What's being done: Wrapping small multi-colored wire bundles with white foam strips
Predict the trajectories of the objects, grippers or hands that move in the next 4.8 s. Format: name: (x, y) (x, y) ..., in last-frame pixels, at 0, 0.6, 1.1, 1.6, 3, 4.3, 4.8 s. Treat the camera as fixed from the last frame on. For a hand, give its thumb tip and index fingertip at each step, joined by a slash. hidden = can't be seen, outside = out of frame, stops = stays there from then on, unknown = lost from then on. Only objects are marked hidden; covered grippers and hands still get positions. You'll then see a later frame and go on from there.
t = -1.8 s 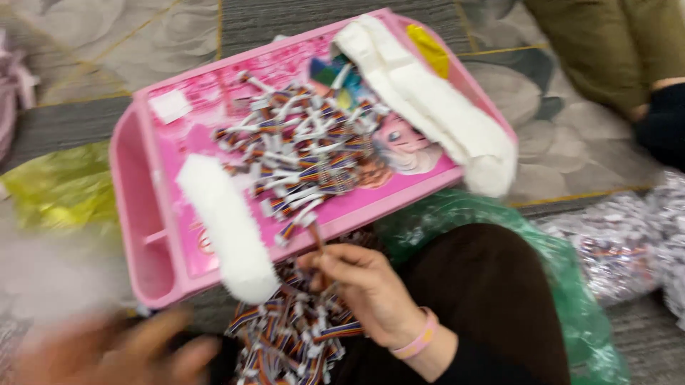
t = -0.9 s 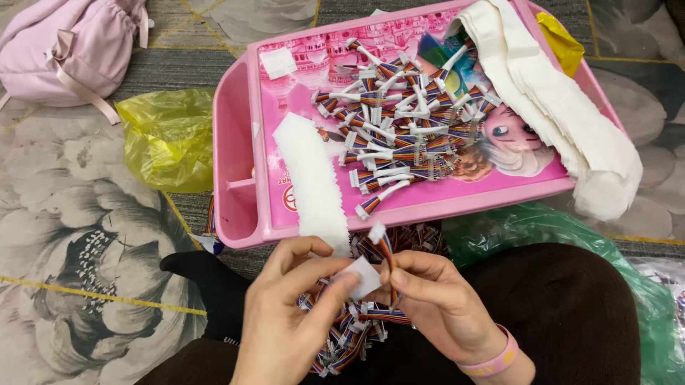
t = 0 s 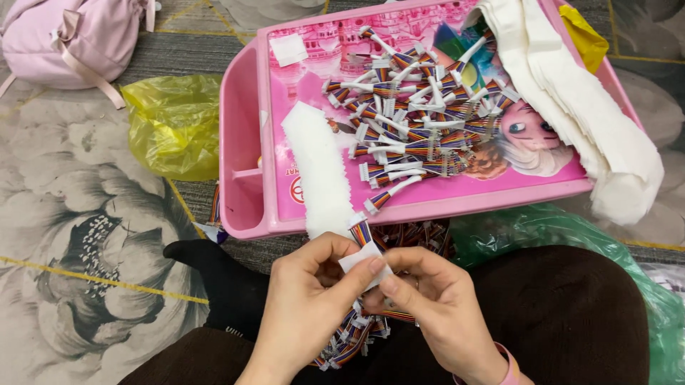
multi-colored wire bundle: (372, 257) (346, 305) (367, 317) (365, 314) hidden hidden hidden
white foam square: (366, 266) (351, 287) (361, 317) (359, 315) hidden hidden hidden
multi-colored wire bundle: hidden hidden hidden hidden hidden (365, 306) (369, 248)
left hand: (373, 272)/(366, 269) (350, 325)/(361, 308) (358, 340)/(358, 327) (343, 328)/(342, 324) (402, 143)/(404, 106) (361, 312)/(372, 295) (322, 251)/(322, 239)
right hand: (391, 285)/(380, 268) (375, 314)/(368, 309) (377, 322)/(369, 312) (370, 322)/(359, 312) (400, 320)/(401, 298) (373, 311)/(363, 339) (376, 259)/(358, 257)

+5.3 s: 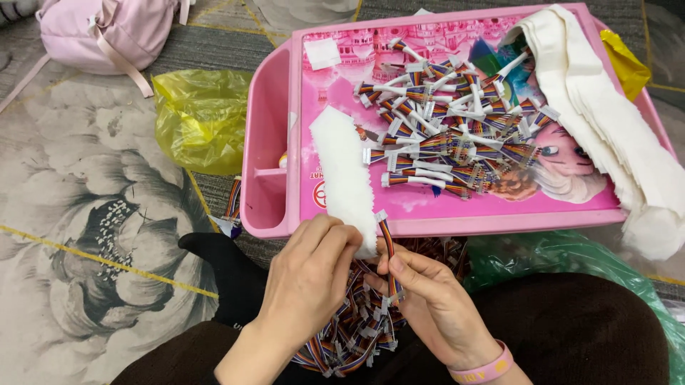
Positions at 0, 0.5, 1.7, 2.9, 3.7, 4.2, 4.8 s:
multi-colored wire bundle: (391, 255) (398, 253) (386, 281) (363, 312) (384, 328) (375, 326) (373, 330)
white foam square: hidden hidden (379, 302) (371, 303) (383, 327) (375, 326) (374, 331)
left hand: (349, 248)/(353, 240) (349, 276)/(356, 255) (388, 302)/(380, 299) (363, 330)/(368, 333) (363, 339)/(354, 341) (362, 330)/(352, 329) (382, 348)/(387, 336)
right hand: (396, 263)/(378, 266) (405, 260)/(390, 269) (392, 308)/(379, 285) (393, 339)/(385, 330) (391, 341)/(386, 330) (387, 333)/(379, 322) (386, 340)/(381, 362)

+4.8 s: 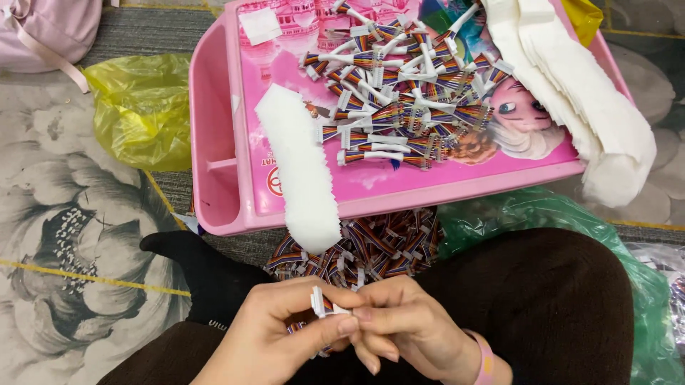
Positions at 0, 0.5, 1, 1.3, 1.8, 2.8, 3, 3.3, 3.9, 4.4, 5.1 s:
multi-colored wire bundle: hidden hidden (368, 226) (347, 262) (327, 277) (388, 225) (393, 220) (389, 221) (380, 221) (384, 235) (365, 238)
white foam square: hidden hidden hidden hidden hidden hidden hidden hidden (363, 306) (359, 271) (364, 254)
left hand: (349, 327)/(353, 314) (385, 84)/(342, 63) (335, 311)/(336, 315) (321, 280)/(334, 278) (310, 271)/(309, 226) (309, 206)/(312, 200) (307, 219)/(313, 202) (314, 213)/(309, 202) (339, 326)/(330, 319) (337, 277)/(339, 271) (366, 253)/(356, 256)
right hand: (355, 318)/(351, 340) (384, 243)/(386, 243) (378, 240)/(378, 242) (358, 272)/(351, 270) (338, 284)/(322, 299) (394, 233)/(375, 235) (397, 224)/(378, 220) (393, 228)/(376, 223) (384, 231)/(368, 236) (391, 245)/(372, 252) (372, 265)/(354, 248)

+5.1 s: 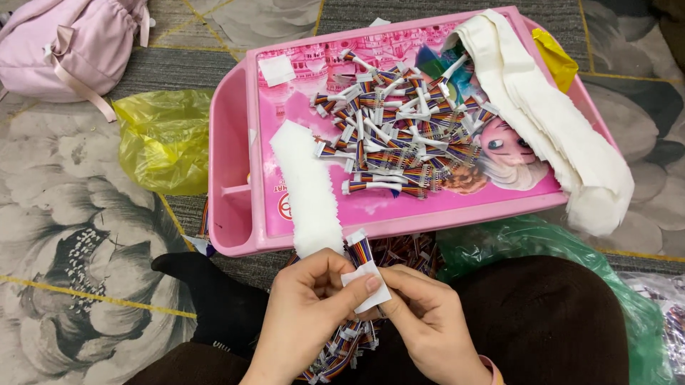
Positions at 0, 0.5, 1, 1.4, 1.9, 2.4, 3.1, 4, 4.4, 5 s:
multi-colored wire bundle: (367, 272) (362, 273) (374, 284) (351, 321) (373, 318) (349, 321) (357, 295) (359, 160) stops
white foam square: (366, 287) (358, 282) (366, 280) (362, 303) (371, 318) (348, 320) (357, 295) (359, 160) stops
multi-colored wire bundle: hidden hidden hidden hidden hidden hidden hidden (348, 296) (333, 315) (331, 307)
left hand: (368, 286)/(359, 288) (366, 288)/(354, 285) (331, 285)/(353, 306) (327, 347)/(343, 330) (353, 336)/(360, 332) (336, 331)/(336, 328) (353, 304)/(349, 297) (328, 321)/(335, 282) (334, 288)/(328, 274) (323, 285)/(329, 264)
right hand: (373, 297)/(357, 281) (380, 297)/(376, 286) (386, 302)/(386, 295) (377, 335)/(374, 330) (377, 332)/(374, 312) (364, 331)/(354, 323) (372, 305)/(362, 300) (350, 297)/(344, 284) (341, 313)/(332, 300) (339, 325)/(329, 336)

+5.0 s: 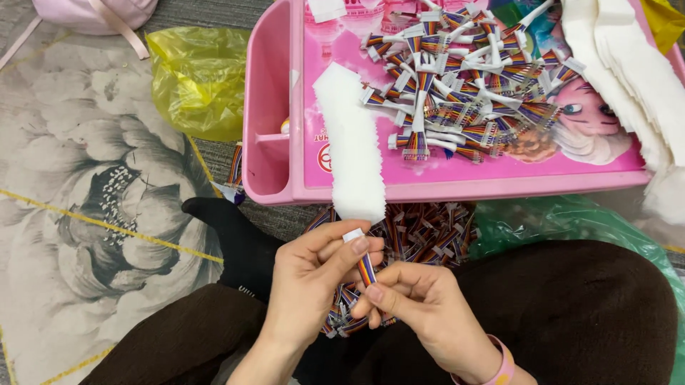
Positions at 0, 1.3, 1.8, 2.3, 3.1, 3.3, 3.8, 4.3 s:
multi-colored wire bundle: (366, 273) (443, 223) (440, 209) (436, 209) (436, 209) (425, 234) (406, 231) (397, 238)
white foam square: hidden hidden hidden hidden (412, 310) (387, 252) (394, 262) (394, 256)
left hand: (361, 248)/(367, 227) (352, 192)/(359, 186) (352, 199)/(359, 194) (360, 198)/(356, 198) (386, 317)/(382, 305) (380, 259)/(367, 239) (395, 265)/(389, 258) (404, 250)/(389, 255)
right hand: (373, 292)/(361, 301) (444, 232)/(433, 218) (441, 221)/(432, 209) (439, 223)/(430, 208) (443, 225)/(429, 213) (438, 244)/(418, 241) (419, 254)/(405, 236) (414, 263)/(396, 246)

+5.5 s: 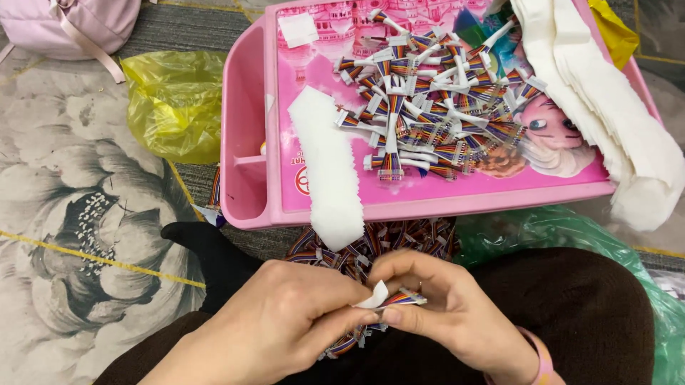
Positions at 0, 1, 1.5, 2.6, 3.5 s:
multi-colored wire bundle: (381, 305) (369, 302) (382, 270) (389, 111) (389, 111)
white foam square: (374, 296) (370, 302) (385, 270) (390, 107) (390, 107)
multi-colored wire bundle: hidden hidden hidden (387, 244) (363, 294)
left hand: (362, 318)/(359, 316) (353, 314)/(355, 295) (391, 295)/(396, 271) (378, 260)/(370, 269) (357, 286)/(360, 256)
right hand: (387, 315)/(380, 298) (378, 312)/(368, 296) (398, 276)/(381, 279) (411, 247)/(408, 242) (372, 312)/(359, 325)

